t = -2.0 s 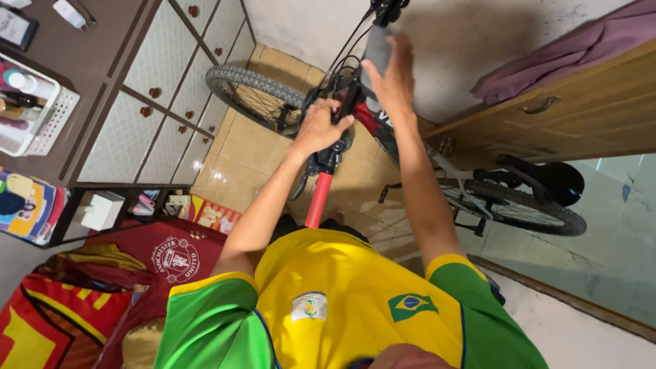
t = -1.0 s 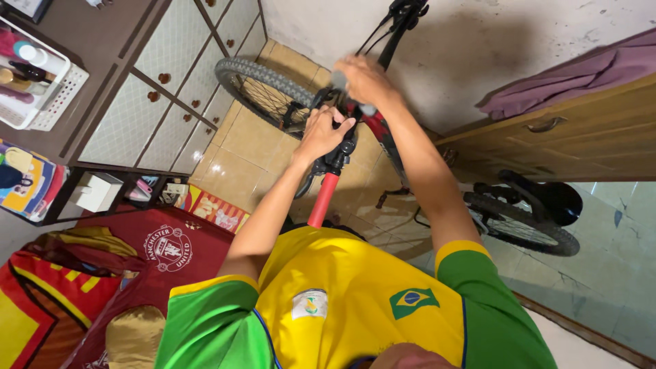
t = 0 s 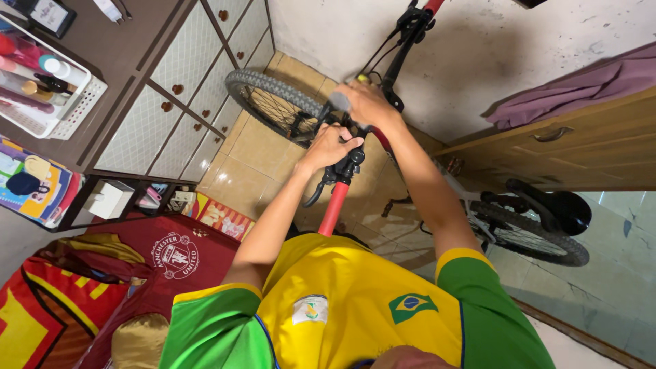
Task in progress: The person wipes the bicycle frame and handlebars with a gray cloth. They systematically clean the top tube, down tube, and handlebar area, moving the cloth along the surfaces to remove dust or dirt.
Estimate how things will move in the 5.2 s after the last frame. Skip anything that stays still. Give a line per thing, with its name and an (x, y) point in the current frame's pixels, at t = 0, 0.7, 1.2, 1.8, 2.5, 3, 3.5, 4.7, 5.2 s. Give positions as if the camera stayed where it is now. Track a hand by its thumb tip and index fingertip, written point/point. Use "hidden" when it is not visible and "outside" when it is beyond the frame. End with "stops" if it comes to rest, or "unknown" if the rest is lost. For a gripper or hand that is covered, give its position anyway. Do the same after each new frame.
gray cloth: (345, 103) (346, 110) (363, 81) (370, 90) (374, 96) (395, 109) (410, 105) (383, 131) (375, 132)
right hand: (353, 110)/(337, 91) (357, 116)/(338, 98) (369, 98)/(361, 69) (377, 111)/(375, 81) (382, 117)/(389, 89) (405, 124)/(418, 101) (406, 121)/(419, 100) (375, 144)/(388, 128) (364, 145)/(368, 126)

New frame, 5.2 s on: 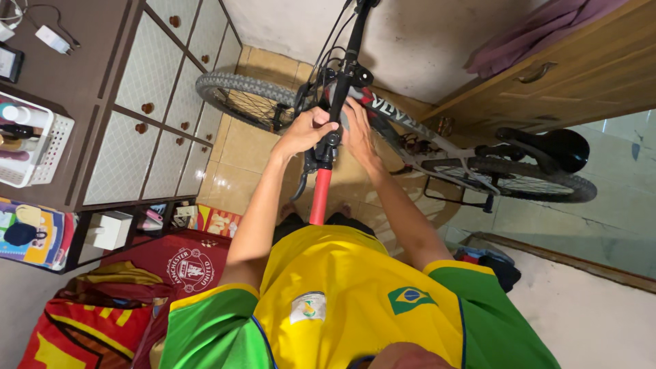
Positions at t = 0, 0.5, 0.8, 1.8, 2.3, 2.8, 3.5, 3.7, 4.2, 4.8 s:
gray cloth: (348, 110) (338, 101) (328, 89) (322, 123) (310, 88) (321, 99) (318, 89) (314, 76) (318, 83) (305, 106)
left hand: (336, 126)/(329, 124) (335, 125)/(330, 124) (336, 126)/(332, 124) (321, 124)/(324, 123) (308, 96)/(301, 77) (317, 107)/(317, 96) (317, 103)/(321, 87) (314, 87)/(313, 74) (316, 95)/(323, 77) (308, 119)/(301, 104)
right hand: (341, 125)/(340, 105) (341, 123)/(341, 100) (331, 116)/(329, 88) (333, 138)/(334, 127) (387, 93)/(385, 87) (340, 65)/(345, 48) stops

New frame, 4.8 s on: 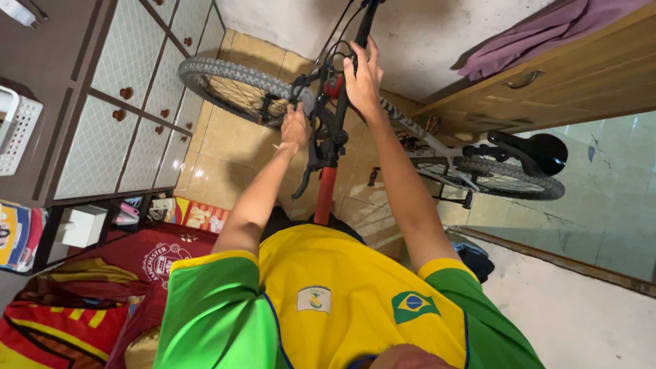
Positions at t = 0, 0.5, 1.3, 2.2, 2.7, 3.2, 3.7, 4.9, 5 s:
gray cloth: (303, 100) (312, 97) (296, 119) (316, 83) (282, 95) (318, 68) (304, 68) (271, 103) (270, 99)
left hand: (306, 114)/(300, 99) (318, 118)/(317, 100) (321, 128)/(322, 116) (318, 101)/(318, 88) (281, 99)/(275, 93) (316, 71)/(320, 56) (297, 74)/(304, 60) (289, 108)/(295, 99) (291, 103)/(295, 93)

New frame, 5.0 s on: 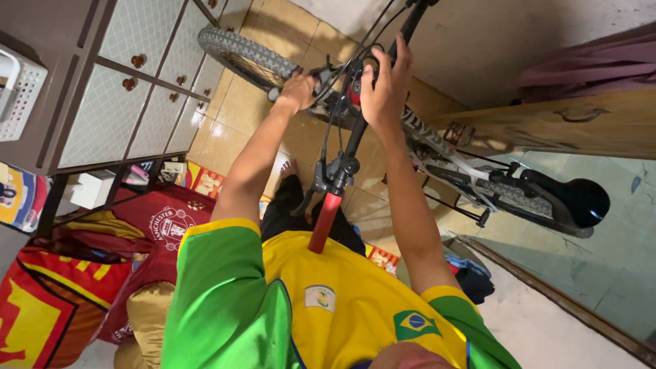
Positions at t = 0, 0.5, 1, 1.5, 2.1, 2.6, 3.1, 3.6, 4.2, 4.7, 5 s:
gray cloth: (290, 88) (288, 84) (326, 53) (390, 64) (428, 84) (447, 131) (421, 116) (412, 91) (419, 106) (440, 134) (398, 104)
left hand: (311, 96)/(318, 85) (312, 96)/(319, 84) (316, 52)/(313, 41) (370, 136)/(364, 103) (369, 145)/(364, 111) (381, 150)/(377, 116) (392, 144)/(393, 111) (389, 133)/(394, 100) (407, 152)/(416, 123) (398, 135)/(409, 106) (386, 128)/(387, 106)
right hand: (370, 67)/(375, 51) (369, 69)/(374, 54) (348, 73)/(365, 37) (387, 92)/(389, 65) (418, 98)/(430, 79) (439, 134)/(450, 124) (411, 132)/(425, 118) (387, 114)/(407, 97) (407, 119)/(420, 98) (433, 143)/(445, 121) (395, 118)/(403, 94)

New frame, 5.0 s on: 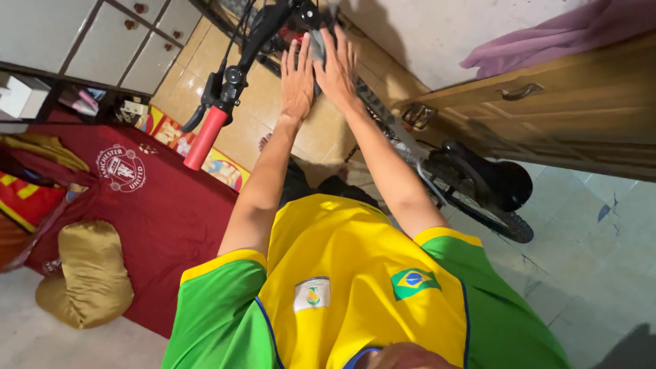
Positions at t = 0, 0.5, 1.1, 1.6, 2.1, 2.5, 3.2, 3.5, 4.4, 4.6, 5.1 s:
gray cloth: (321, 45) (348, 71) (322, 53) (300, 3) (302, 0) (283, 9) (273, 23) (276, 7) (300, 44) (317, 62) (306, 44)
left hand: (310, 71)/(309, 45) (306, 68)/(287, 39) (304, 70)/(287, 35) (303, 76)/(287, 38) (303, 74)/(288, 38) (308, 78)/(292, 41) (316, 67)/(297, 51) (305, 67)/(287, 40) (297, 75)/(283, 59) (318, 72)/(308, 65) (303, 47)/(287, 39)
right hand: (320, 62)/(325, 32) (348, 91)/(350, 61) (325, 54)/(323, 26) (309, 16)/outside (303, 36)/outside (288, 50)/(271, 16) (282, 65)/(259, 32) (290, 49)/(269, 13) (304, 76)/(290, 55) (330, 93)/(318, 73) (343, 46)/(336, 37)

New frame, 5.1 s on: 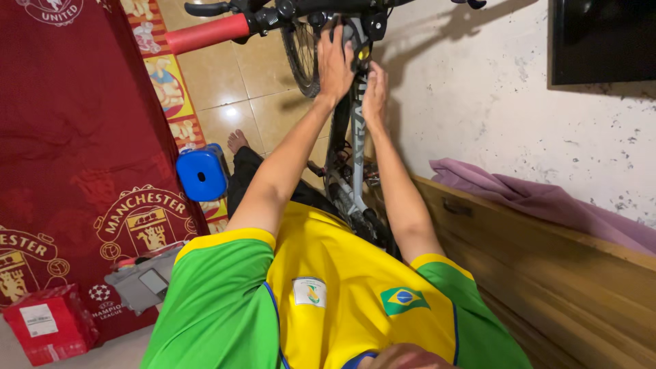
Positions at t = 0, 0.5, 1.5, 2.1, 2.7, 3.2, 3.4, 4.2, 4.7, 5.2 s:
gray cloth: (352, 43) (342, 61) (352, 42) (349, 48) (331, 89) (327, 92) (330, 76) (334, 59) (341, 64) (356, 63)
left hand: (348, 43)/(340, 24) (343, 76)/(335, 58) (350, 58)/(337, 31) (346, 68)/(339, 41) (337, 97)/(335, 91) (337, 95)/(331, 96) (337, 85)/(334, 86) (342, 69)/(335, 66) (345, 78)/(340, 65) (354, 81)/(347, 55)
right hand: (375, 71)/(374, 61) (372, 75)/(364, 72) (371, 75)/(366, 70) (371, 79)/(359, 78) (371, 76)/(362, 77) (370, 79)/(363, 78) (370, 78)/(366, 78) (370, 78)/(362, 83) (370, 78)/(360, 80) (357, 81)/(362, 76)

